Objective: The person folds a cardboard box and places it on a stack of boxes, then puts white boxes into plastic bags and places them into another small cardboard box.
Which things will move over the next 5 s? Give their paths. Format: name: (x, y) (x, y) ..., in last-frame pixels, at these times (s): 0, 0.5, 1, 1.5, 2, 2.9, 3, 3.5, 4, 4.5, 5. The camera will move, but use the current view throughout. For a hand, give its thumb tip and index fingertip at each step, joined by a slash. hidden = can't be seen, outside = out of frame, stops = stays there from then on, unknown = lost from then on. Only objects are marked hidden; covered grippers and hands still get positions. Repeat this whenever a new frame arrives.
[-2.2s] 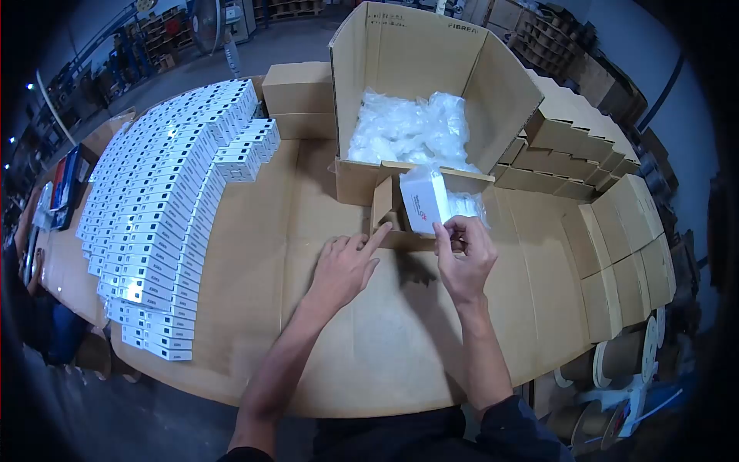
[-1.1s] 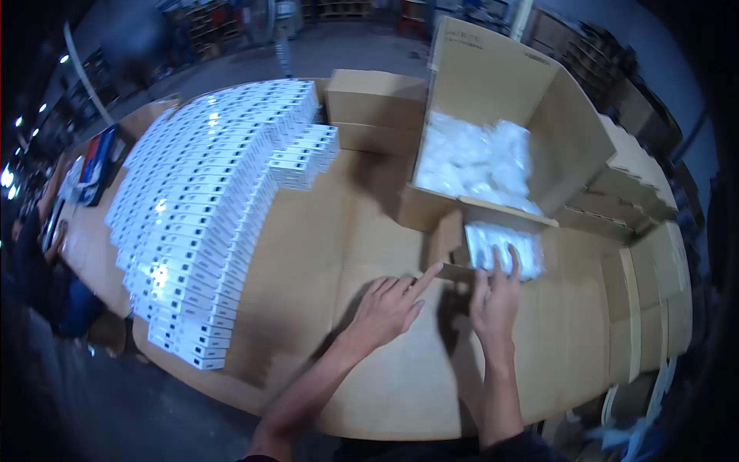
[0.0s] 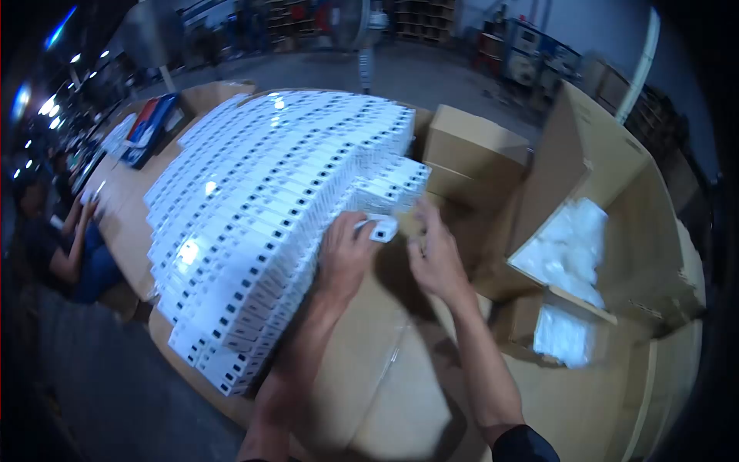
small white box with logo: (376, 228) (585, 296) (632, 263) (632, 295) (583, 405) (543, 422) (544, 422) (533, 425) (519, 428) (542, 417) (558, 414)
clear plastic bag: hidden hidden (581, 228) (622, 308) (550, 408) (519, 439) (515, 444) (507, 440) (490, 439) (510, 404) (500, 420)
left hand: (363, 242)/(369, 223) (555, 319)/(574, 302) (587, 234)/(582, 225) (633, 281)/(623, 276) (540, 400)/(544, 386) (528, 446)/(533, 430) (524, 441)/(527, 433) (518, 414)/(514, 413) (520, 400)/(510, 400) (494, 407)/(495, 400) (495, 438)/(498, 418)
right hand: (410, 238)/(418, 199) (582, 314)/(573, 314) (624, 278)/(629, 255) (632, 313)/(620, 321) (561, 425)/(560, 416) (516, 442)/(528, 437) (518, 441)/(528, 436) (513, 442)/(521, 437) (503, 447)/(505, 443) (520, 432)/(520, 427) (549, 429)/(557, 413)

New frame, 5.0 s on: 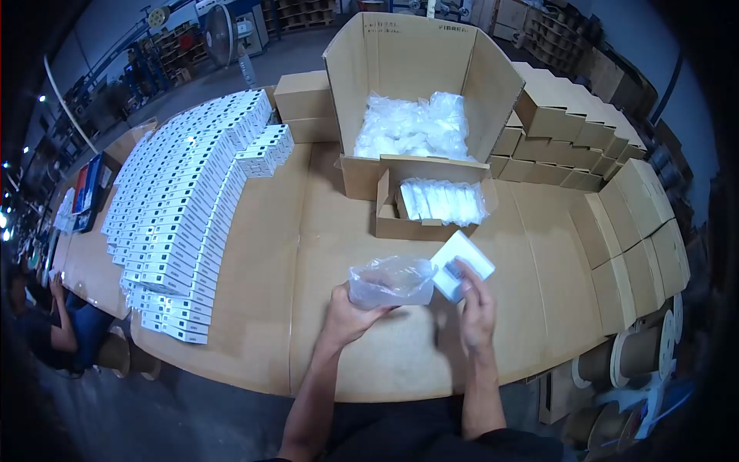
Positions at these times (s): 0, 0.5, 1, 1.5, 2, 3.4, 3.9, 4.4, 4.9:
small white box with logo: (461, 267) (409, 249) (422, 268) (401, 276) (391, 270) (399, 293) (402, 295) (410, 244) (404, 190)
clear plastic bag: (390, 283) (396, 298) (397, 298) (400, 302) (390, 290) (399, 295) (402, 299) (409, 245) (402, 190)
left hand: (395, 304)/(387, 282) (397, 313)/(389, 293) (400, 317)/(392, 297) (376, 292)/(384, 280) (356, 279)/(365, 266) (366, 275)/(380, 279) (390, 303)/(392, 278) (374, 266)/(367, 232) (373, 246)/(379, 210)
right hand: (460, 284)/(458, 265) (427, 256)/(450, 238) (438, 252)/(451, 240) (413, 259)/(420, 247) (417, 280)/(419, 276) (414, 307)/(412, 286) (419, 303)/(417, 285) (433, 258)/(438, 249) (410, 214)/(416, 207)

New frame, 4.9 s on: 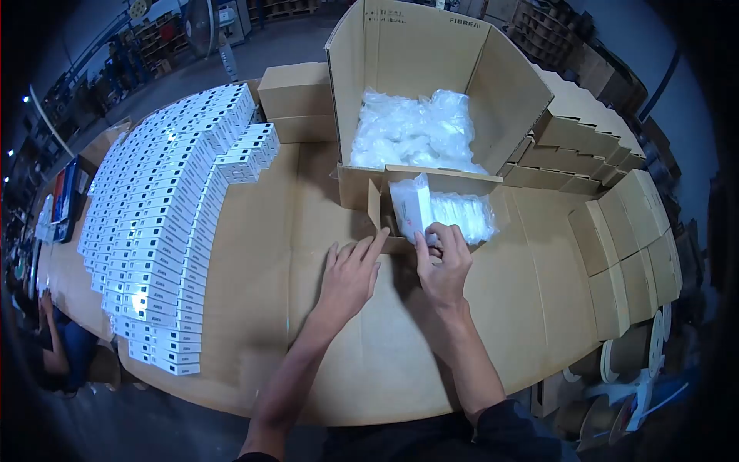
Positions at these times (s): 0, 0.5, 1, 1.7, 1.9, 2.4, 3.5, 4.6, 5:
small white box with logo: (237, 167) (237, 167) (237, 167) (233, 167) (234, 172) (240, 186) (467, 102) (471, 157) (453, 289)
clear plastic bag: hidden hidden hidden hidden hidden hidden (438, 106) (451, 195) (422, 286)
left hand: (375, 267)/(383, 230) (375, 267)/(382, 232) (365, 276)/(375, 235) (235, 186)/(227, 160) (230, 183)/(228, 163) (236, 217)/(232, 198) (431, 103)/(425, 107) (426, 160)/(430, 163) (368, 254)/(359, 245)
right hand: (419, 236)/(427, 230) (407, 228)/(413, 225) (405, 253)/(417, 218) (259, 174)/(250, 141) (260, 175)/(249, 144) (255, 191)/(254, 170) (451, 115)/(457, 101) (472, 167)/(463, 176) (455, 298)/(441, 318)

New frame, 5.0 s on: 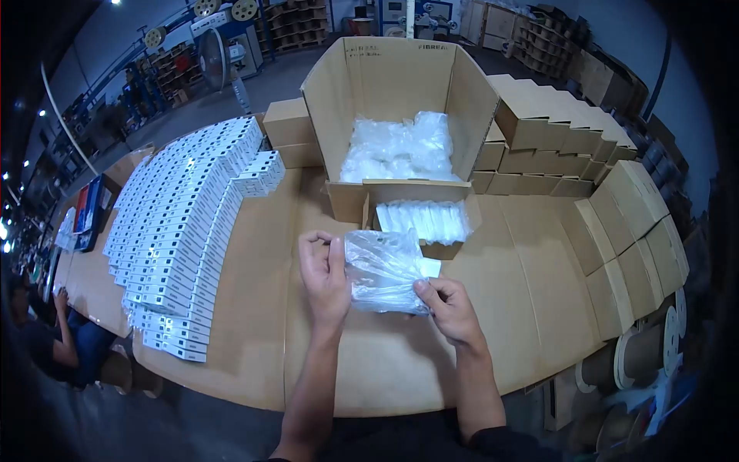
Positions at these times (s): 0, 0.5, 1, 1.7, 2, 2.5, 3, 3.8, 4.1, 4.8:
small white box with logo: (419, 278) (430, 294) (419, 296) (421, 298) (429, 296) (422, 301) (417, 311) (429, 296) (436, 273) (378, 280)
clear plastic bag: (383, 270) (374, 310) (381, 313) (392, 324) (392, 326) (391, 326) (379, 321) (378, 313) (387, 322) (382, 326)
left hand: (335, 242)/(330, 236) (353, 293)/(356, 298) (354, 306)/(345, 297) (386, 307)/(383, 297) (385, 310)/(379, 303) (386, 309)/(383, 298) (376, 282)/(368, 258) (384, 324)/(371, 304) stops
right hand: (414, 282)/(407, 303) (409, 315)/(414, 293) (412, 311)/(410, 318) (407, 318)/(410, 315) (414, 318)/(416, 312) (408, 324)/(413, 318) (403, 333)/(411, 330) (429, 310)/(421, 308) (447, 297)/(436, 290) (395, 297)/(387, 289)

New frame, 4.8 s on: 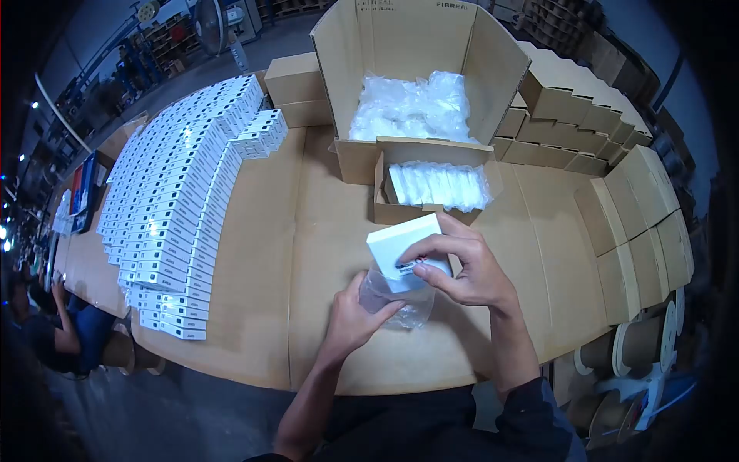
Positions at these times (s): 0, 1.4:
small white box with logo: (409, 252) (392, 278)
clear plastic bag: (397, 299) (392, 280)
left hand: (402, 303)/(385, 280) (353, 266)/(366, 243)
right hand: (418, 269)/(409, 260) (429, 266)/(428, 261)

